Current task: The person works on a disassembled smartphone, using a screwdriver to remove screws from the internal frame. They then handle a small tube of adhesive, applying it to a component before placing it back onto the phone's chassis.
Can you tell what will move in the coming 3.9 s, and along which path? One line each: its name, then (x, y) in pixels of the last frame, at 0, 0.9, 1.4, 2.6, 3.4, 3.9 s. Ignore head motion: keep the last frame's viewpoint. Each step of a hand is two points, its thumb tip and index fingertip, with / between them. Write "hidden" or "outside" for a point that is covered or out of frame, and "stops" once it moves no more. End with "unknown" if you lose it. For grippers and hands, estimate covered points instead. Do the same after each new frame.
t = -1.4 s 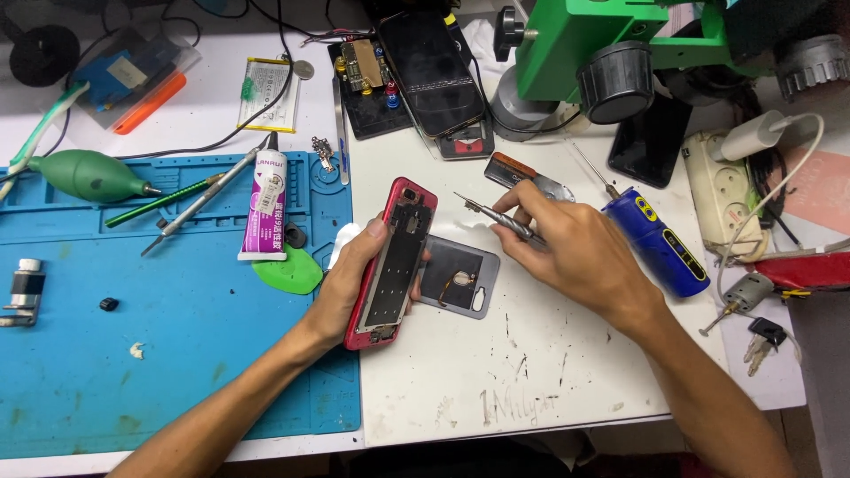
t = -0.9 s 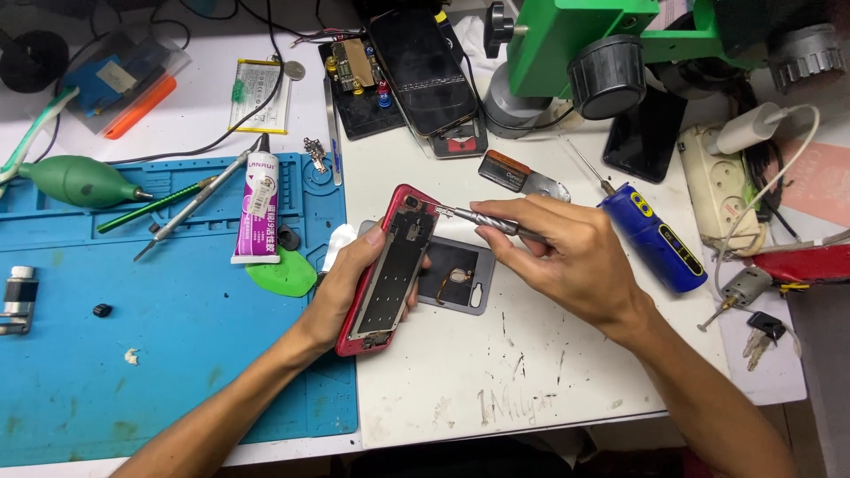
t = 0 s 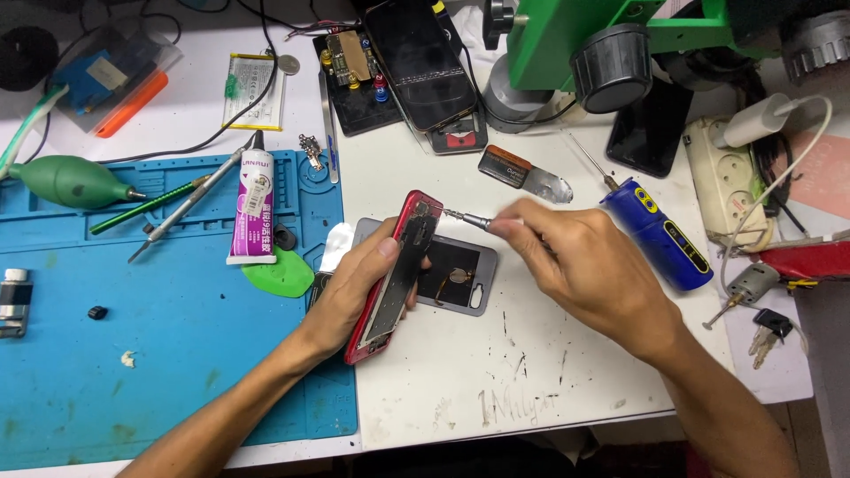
red disassembled smartphone: (394, 278) (382, 263) (382, 264) (385, 267) stops
silver precision screwdriver: (489, 224) (508, 229) (495, 223) (485, 228) (492, 233) (489, 235)
left hand: (395, 243)/(431, 225) (370, 223)/(421, 257) (373, 224)/(418, 253) (378, 229)/(420, 258) (389, 235)/(426, 229) (386, 234)/(422, 233)
right hand: (492, 245)/(501, 205) (508, 247)/(474, 210) (494, 235)/(491, 203) (477, 242)/(474, 218) (484, 255)/(506, 203) (486, 253)/(497, 232)

